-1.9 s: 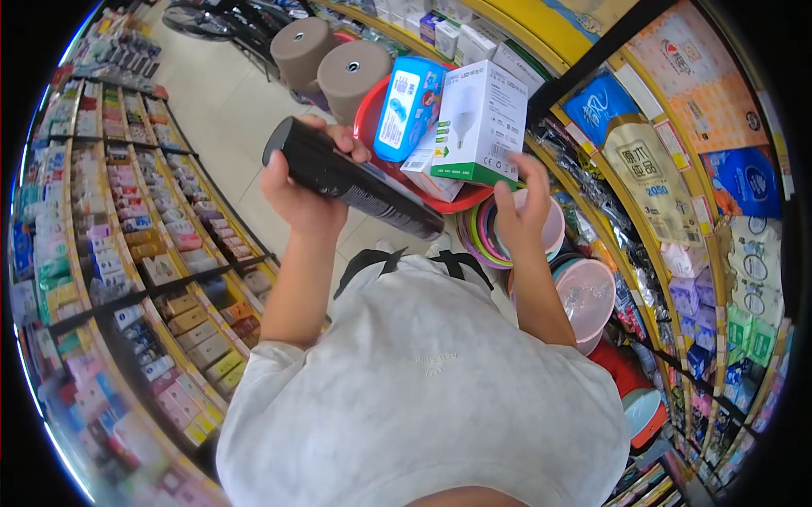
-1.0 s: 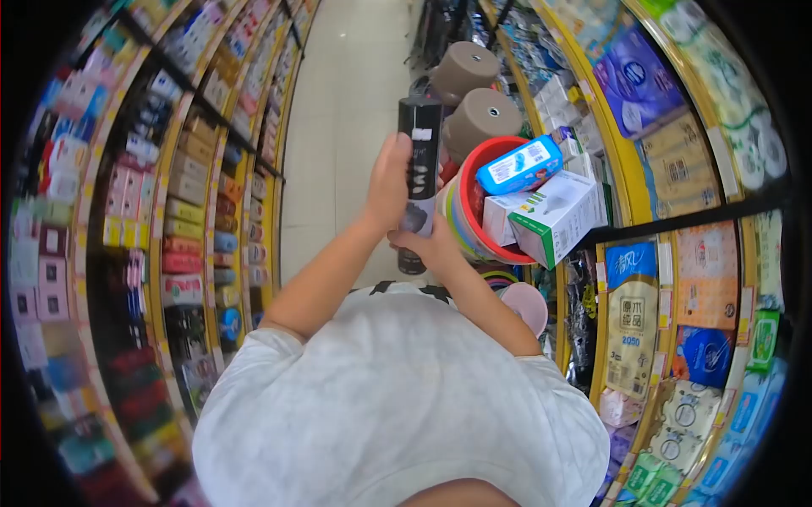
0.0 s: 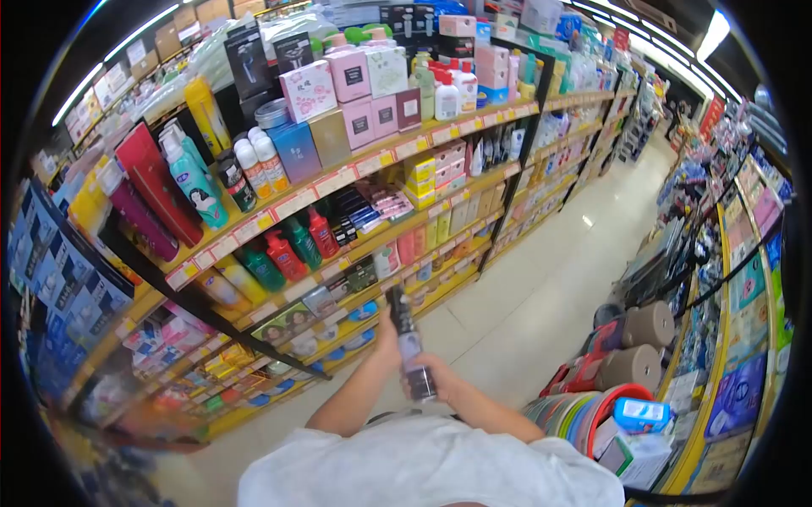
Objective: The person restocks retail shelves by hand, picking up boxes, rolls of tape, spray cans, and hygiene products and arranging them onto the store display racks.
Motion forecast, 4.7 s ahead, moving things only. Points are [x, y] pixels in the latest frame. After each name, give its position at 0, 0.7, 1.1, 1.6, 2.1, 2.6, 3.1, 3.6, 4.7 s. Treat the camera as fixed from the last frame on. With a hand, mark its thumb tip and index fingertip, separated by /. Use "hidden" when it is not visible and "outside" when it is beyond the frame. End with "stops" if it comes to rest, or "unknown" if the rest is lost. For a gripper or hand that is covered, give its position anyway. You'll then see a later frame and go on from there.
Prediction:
black spray can: [410, 345] [501, 303] [596, 293] [588, 225] [593, 163] [588, 62] [541, 3] [503, 9] [492, 35]
left hand: [389, 302]/[411, 313] [492, 264]/[509, 278] [611, 281]/[608, 258] [600, 198]/[595, 189] [605, 166]/[596, 145] [604, 72]/[583, 60] outside outside [542, 20]/[536, 13]
right hand: [409, 365]/[405, 373] [496, 330]/[485, 330] [564, 298]/[562, 281] [560, 234]/[559, 226] [587, 169]/[583, 152] [597, 88]/[582, 74] [536, 0]/outside [496, 20]/[494, 9] [553, 23]/[551, 22]

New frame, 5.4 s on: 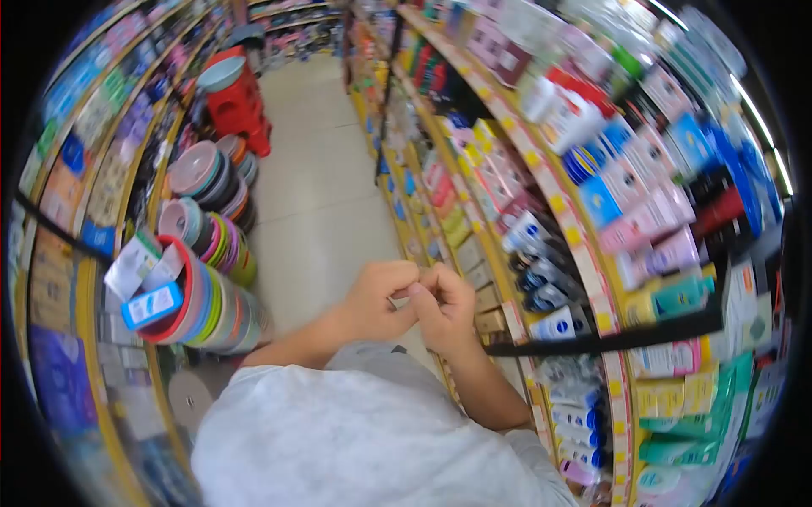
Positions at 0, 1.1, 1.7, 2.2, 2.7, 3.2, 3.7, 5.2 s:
blue hygiene pack with cartoon girl: [152, 305] [139, 306] [139, 322] [129, 350] [132, 351] [89, 317] [112, 242] [294, 69]
small red package: hidden hidden hidden hidden [103, 285] [215, 251] [154, 122] [335, 45]
left hand: [422, 299]/[409, 295] [156, 294]/[148, 326] [143, 332]/[140, 356] [143, 380]/[138, 362] [147, 380]/[147, 357] [112, 326]/[115, 299] [127, 260]/[143, 235] [287, 99]/[302, 102]
right hand: [412, 286]/[421, 298] [181, 290]/[180, 286] [180, 300]/[177, 303] [187, 309]/[185, 312] [99, 276]/[97, 287] [213, 230]/[206, 248] [172, 111]/[148, 126] [334, 41]/[331, 42]

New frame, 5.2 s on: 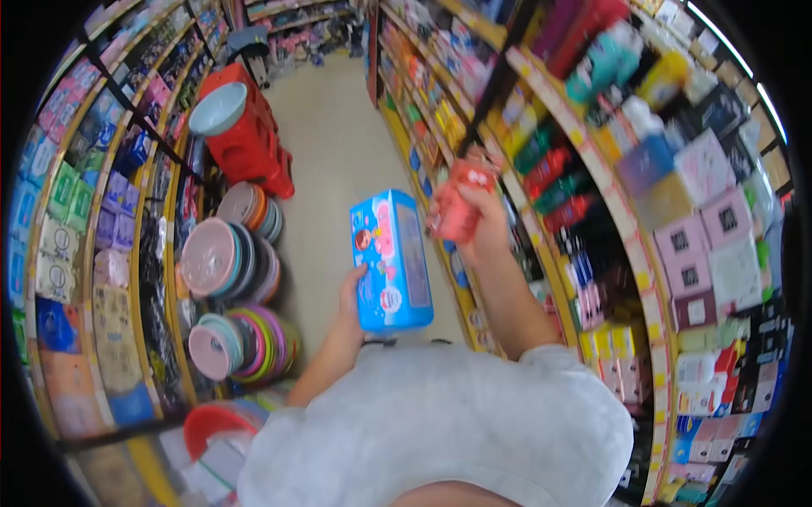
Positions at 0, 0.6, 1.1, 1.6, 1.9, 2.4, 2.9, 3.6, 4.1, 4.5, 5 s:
blue hygiene pack with cartoon girl: [391, 261] [326, 152] [338, 73] [338, 46] [327, 25] [324, 5] outside outside outside outside outside
small red package: [464, 196] [369, 118] [379, 49] [359, 39] [335, 26] [328, 11] outside outside outside outside outside
left hand: [363, 266]/[383, 256] [301, 153]/[329, 140] [324, 71]/[335, 74] [334, 44]/[320, 46] [322, 24]/[315, 27] [319, 2]/[320, 6] outside outside outside outside outside
right hand: [464, 190]/[450, 177] [341, 116]/[341, 102] [396, 29]/[373, 33] [356, 25]/[356, 28] [333, 19]/[340, 12] [324, 6]/outside outside outside outside outside outside

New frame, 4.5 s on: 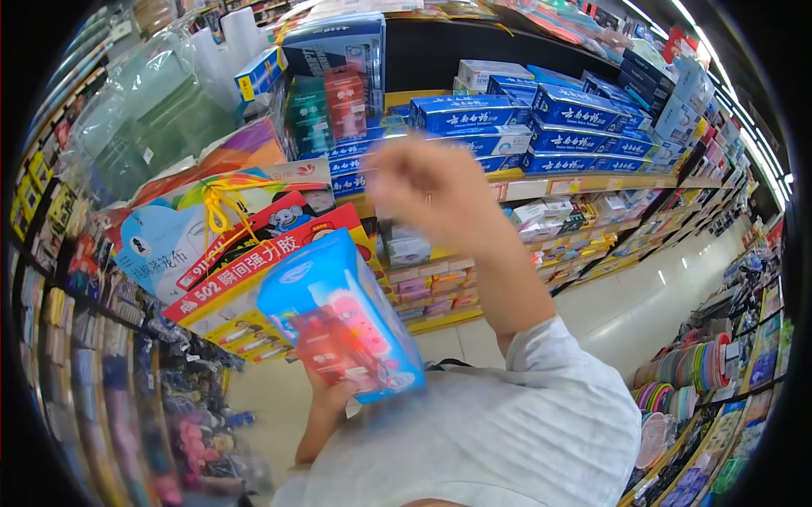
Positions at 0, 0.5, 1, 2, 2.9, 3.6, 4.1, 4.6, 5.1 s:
blue hygiene pack with cartoon girl: [343, 317] [366, 303] [334, 316] [332, 325] [432, 329] [669, 223] [664, 66] [579, 60] [637, 70]
small red package: [336, 349] [388, 324] [395, 91] [348, 107] [347, 100] [347, 100] [347, 100] [347, 100] hidden
left hand: [359, 386]/[323, 314] [379, 373]/[357, 296] [341, 348]/[317, 311] [343, 368]/[306, 328] [425, 392]/[426, 356] [658, 300]/[628, 247] [654, 73]/[630, 28] [559, 51]/[553, 32] [633, 64]/[628, 54]
right hand: [365, 204]/[371, 173] [392, 342]/[383, 286] [399, 92]/[418, 45] [363, 99]/[361, 69] [455, 395]/[478, 334] [658, 304]/[674, 262] [623, 288]/[622, 263] [580, 250]/[574, 237] [660, 79]/[654, 57]

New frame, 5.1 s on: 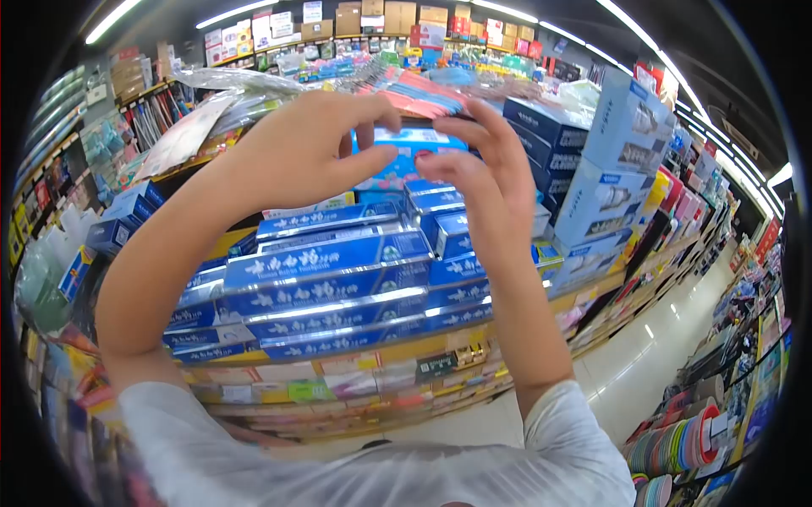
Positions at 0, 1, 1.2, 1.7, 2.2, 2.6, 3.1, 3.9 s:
left hand: [382, 154]/[388, 130] [676, 425]/[680, 425] [691, 432]/[689, 445] [718, 404]/[715, 412] [720, 398]/[719, 401] [737, 406]/[733, 404] [726, 418]/[719, 426] [725, 414]/[720, 423]
right hand: [465, 158]/[473, 103] [688, 462]/[681, 441] [687, 474]/[684, 457] [719, 439]/[718, 427] [711, 427]/[707, 428] [712, 442]/[705, 443] [701, 451]/[698, 445] [710, 443]/[707, 441]

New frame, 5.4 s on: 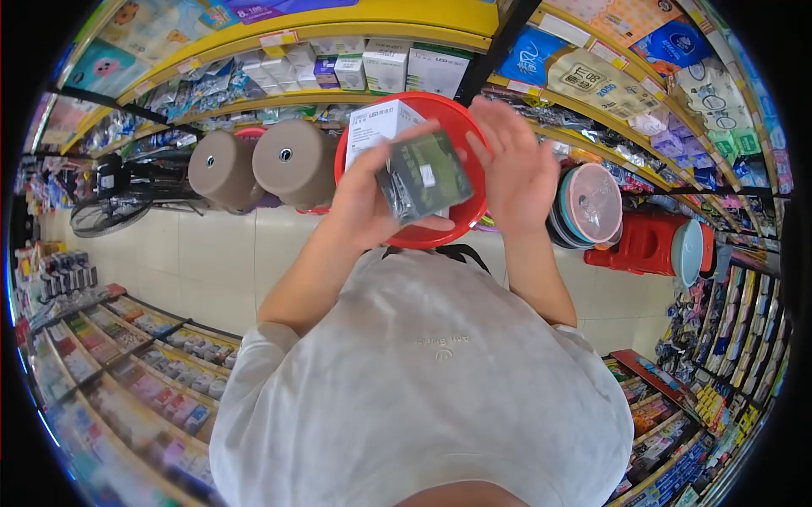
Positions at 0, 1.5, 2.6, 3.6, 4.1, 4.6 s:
small dark green box: [425, 176] [377, 347] outside outside outside outside
left hand: [384, 133]/[442, 126] [357, 379]/[347, 348] outside outside outside outside
right hand: [555, 135]/[494, 100] [381, 325]/[380, 327] outside outside outside outside

